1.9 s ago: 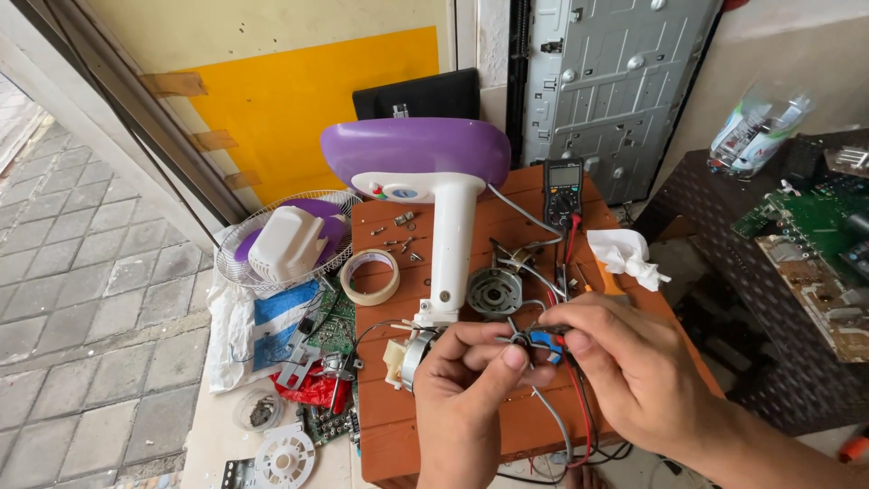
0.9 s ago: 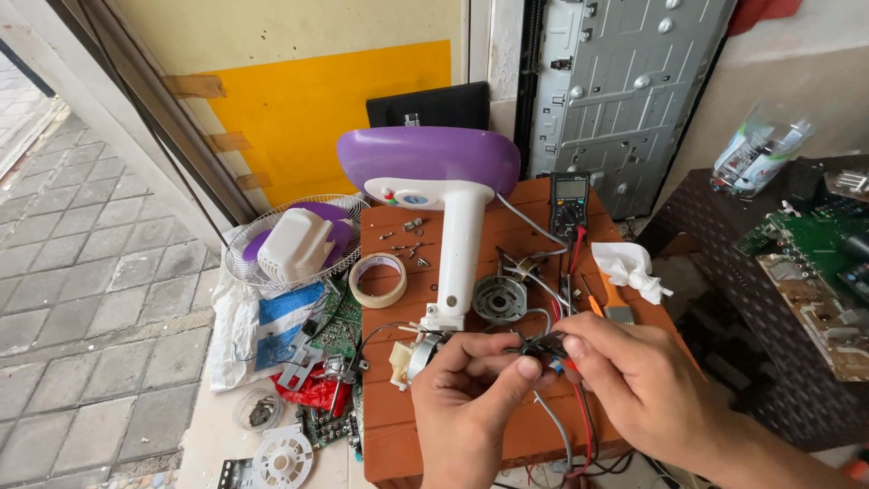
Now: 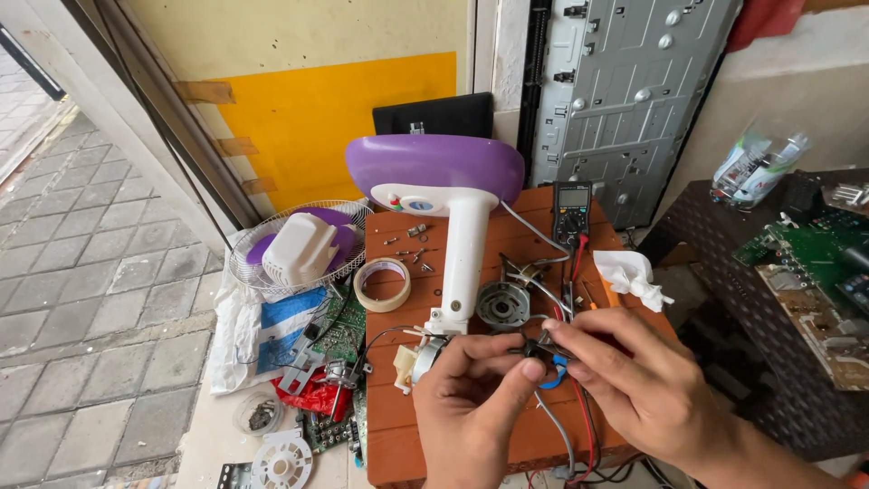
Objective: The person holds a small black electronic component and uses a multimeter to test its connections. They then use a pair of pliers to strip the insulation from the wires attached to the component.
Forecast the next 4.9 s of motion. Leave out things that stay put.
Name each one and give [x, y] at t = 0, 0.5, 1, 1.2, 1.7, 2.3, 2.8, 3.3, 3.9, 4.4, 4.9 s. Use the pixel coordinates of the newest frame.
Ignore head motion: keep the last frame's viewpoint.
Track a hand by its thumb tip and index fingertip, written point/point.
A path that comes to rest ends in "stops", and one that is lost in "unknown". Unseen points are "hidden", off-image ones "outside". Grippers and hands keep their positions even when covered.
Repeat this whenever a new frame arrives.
red-handled cutting pliers: [561, 348] [568, 336] [573, 327] [573, 328] [570, 334] [566, 341] [572, 345] [573, 351] [574, 353] [580, 350] [584, 345]
right hand: [578, 365]/[554, 324] [571, 349]/[559, 311] [589, 336]/[564, 310] [588, 334]/[567, 316] [584, 340]/[568, 326] [579, 347]/[560, 337] [585, 351]/[564, 335] [586, 353]/[565, 347] [590, 361]/[573, 344] [601, 361]/[575, 332] [600, 355]/[576, 328]

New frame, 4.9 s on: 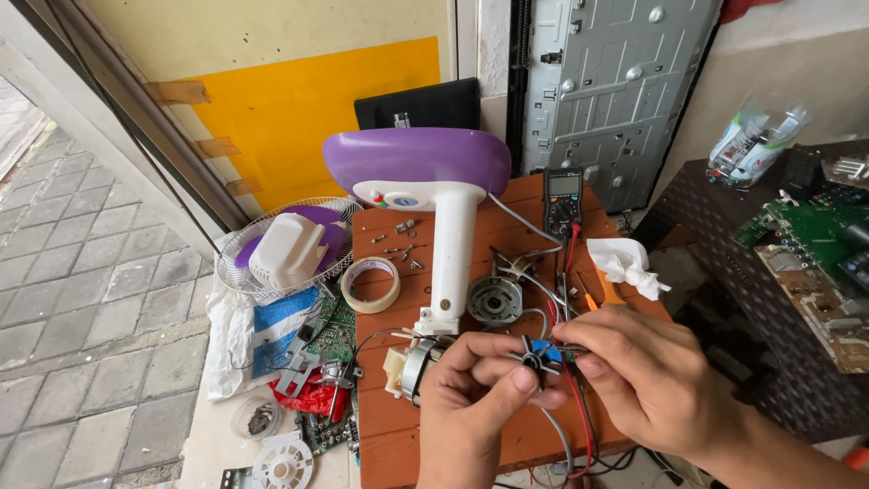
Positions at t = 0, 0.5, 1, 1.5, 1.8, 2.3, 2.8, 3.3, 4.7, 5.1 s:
small black finned component: [532, 361] [529, 362] [531, 352] [527, 360] [526, 359] [522, 356] [519, 349] [521, 353] [519, 333] [529, 343]
red-handled cutting pliers: [572, 350] [558, 351] [558, 348] [554, 354] [557, 356] [563, 358] [564, 342] [553, 348] [551, 335] [598, 325]
left hand: [532, 373]/[520, 356] [532, 370]/[516, 361] [535, 364]/[518, 350] [517, 364]/[522, 351] [514, 357]/[522, 347] [511, 363]/[518, 347] [521, 362]/[503, 348] [534, 371]/[512, 332] [519, 350]/[514, 322] [534, 363]/[524, 333]
right hand: [588, 361]/[563, 332] [572, 353]/[554, 345] [564, 343]/[561, 373] [567, 358]/[550, 347] [566, 362]/[554, 343] [579, 370]/[539, 333] [582, 357]/[547, 307] [569, 359]/[540, 309] [560, 346]/[546, 296] [610, 342]/[591, 289]

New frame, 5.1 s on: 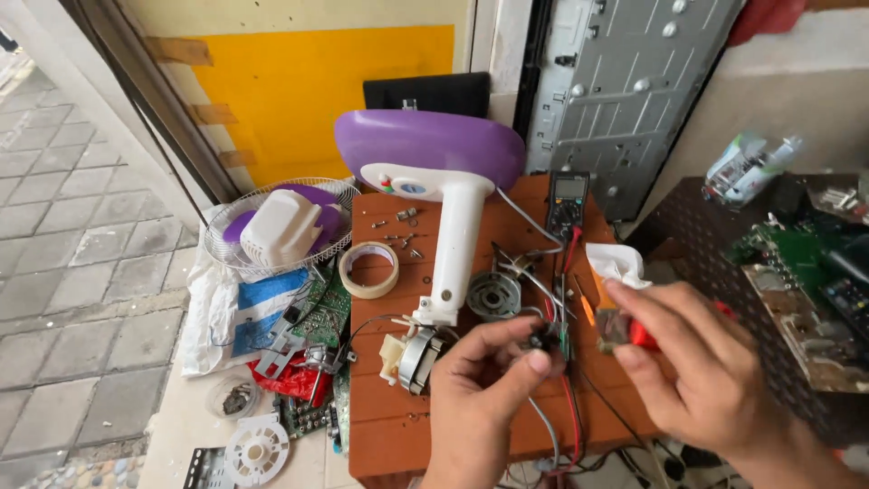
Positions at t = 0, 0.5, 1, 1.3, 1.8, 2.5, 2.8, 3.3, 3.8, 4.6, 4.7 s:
small black finned component: [542, 341] [545, 358] [569, 383] [555, 363] [553, 361] [555, 365] [543, 356] [550, 361] [551, 362] [555, 361] [547, 354]
red-handled cutting pliers: [618, 329] [583, 357] [651, 278] [617, 364] [610, 365] [589, 365] [594, 354] [590, 362] [589, 365] [625, 372] [638, 354]
left hand: [547, 361]/[536, 331] [559, 374]/[547, 341] [571, 389]/[562, 359] [568, 382]/[551, 345] [561, 377]/[554, 346] [557, 375]/[557, 351] [544, 367]/[543, 341] [546, 373]/[557, 347] [546, 370]/[562, 350] [552, 368]/[567, 345] [541, 362]/[558, 340]
right hand: [628, 346]/[613, 293] [591, 373]/[576, 319] [648, 299]/[650, 262] [628, 382]/[608, 319] [631, 374]/[600, 352] [606, 370]/[586, 360] [615, 361]/[588, 347] [609, 371]/[584, 351] [607, 372]/[585, 355] [645, 379]/[611, 357] [654, 363]/[623, 331]

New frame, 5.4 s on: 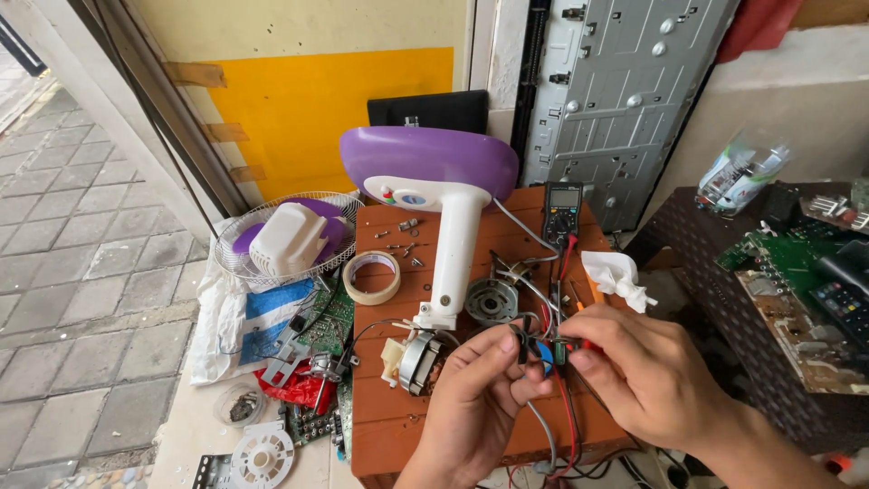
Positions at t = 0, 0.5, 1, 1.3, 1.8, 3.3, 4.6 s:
small black finned component: [524, 341] [516, 335] [536, 322] [529, 320] [520, 325] stops
red-handled cutting pliers: [576, 341] [602, 314] [588, 304] [586, 308] [571, 316] [550, 315] [552, 311]
left hand: [515, 341]/[530, 328] [508, 336]/[527, 312] [522, 325]/[532, 316] [514, 319]/[528, 318] [511, 330]/[516, 322] [509, 327]/[504, 318] [511, 328]/[507, 320]
right hand: [576, 356]/[564, 333] [603, 331]/[597, 297] [597, 318]/[591, 291] [593, 331]/[598, 289] [578, 338]/[589, 290] [563, 336]/[560, 296] [564, 333]/[563, 295]

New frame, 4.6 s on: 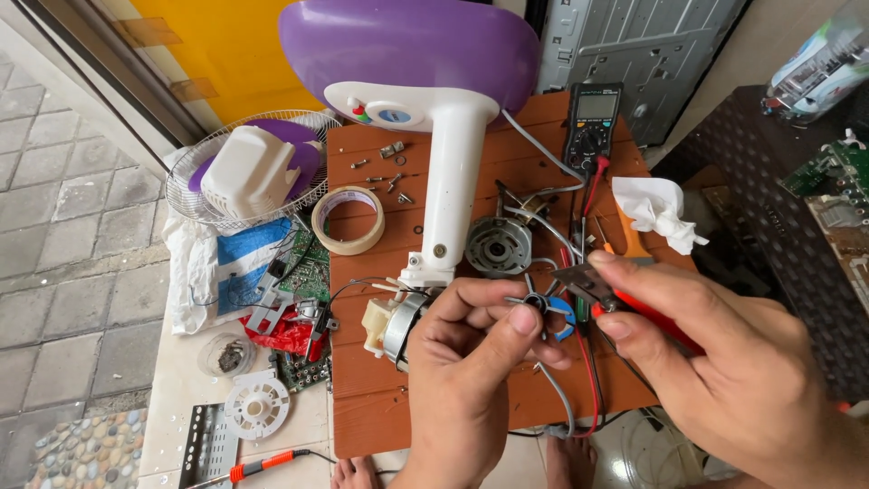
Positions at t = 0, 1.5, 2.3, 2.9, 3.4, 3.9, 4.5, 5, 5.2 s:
small black finned component: [536, 304] [531, 326] [551, 331] [547, 332] [541, 329] [547, 325] [541, 318] [537, 311] [536, 312]
red-handled cutting pliers: [592, 287] [581, 316] [606, 312] [593, 298] [587, 300] [610, 294] [614, 322] [590, 320] [589, 320]
left hand: [529, 315]/[523, 298] [542, 332]/[523, 297] [563, 341]/[544, 310] [558, 339]/[542, 305] [552, 336]/[535, 305] [556, 333]/[541, 298] [553, 338]/[535, 295] [552, 335]/[540, 293] [551, 335]/[542, 295]
right hand: [611, 321]/[613, 263] [601, 347]/[577, 287] [648, 343]/[590, 281] [641, 320]/[579, 270] [622, 321]/[570, 275] [648, 317]/[584, 270] [642, 359]/[604, 285] [638, 340]/[589, 287] [636, 338]/[590, 285]

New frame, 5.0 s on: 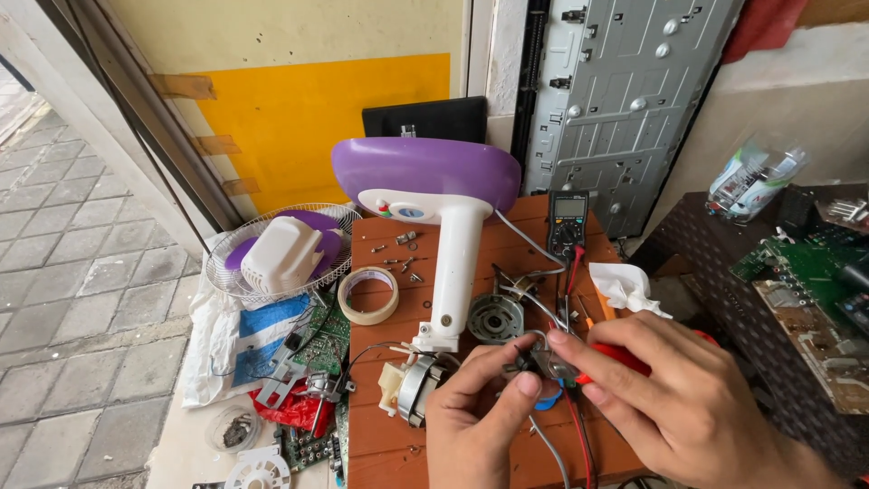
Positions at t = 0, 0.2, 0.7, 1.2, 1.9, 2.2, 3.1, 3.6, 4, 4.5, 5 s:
small black finned component: [524, 364] [524, 364] [541, 381] [536, 374] [525, 351] [530, 346] [558, 390] [551, 382] [575, 395] [561, 391] [555, 385]
red-handled cutting pliers: [559, 365] [559, 366] [592, 374] [571, 375] [561, 350] [568, 345] [596, 387] [585, 383] [650, 347] [606, 390] [597, 381]
left hand: [536, 382]/[526, 350] [535, 382]/[528, 352] [558, 397]/[541, 359] [550, 389]/[538, 349] [532, 367]/[525, 345] [537, 368]/[532, 352] [577, 405]/[555, 363] [564, 397]/[552, 359] [584, 419]/[577, 387] [561, 405]/[559, 379] [560, 397]/[557, 377]
right hand: [594, 381]/[556, 340] [594, 381]/[557, 338] [628, 389]/[592, 334] [602, 387]/[568, 344] [586, 361]/[560, 322] [599, 348]/[575, 309] [620, 411]/[595, 355] [606, 398]/[584, 348] [667, 371]/[652, 317] [633, 411]/[604, 358] [620, 402]/[599, 353]

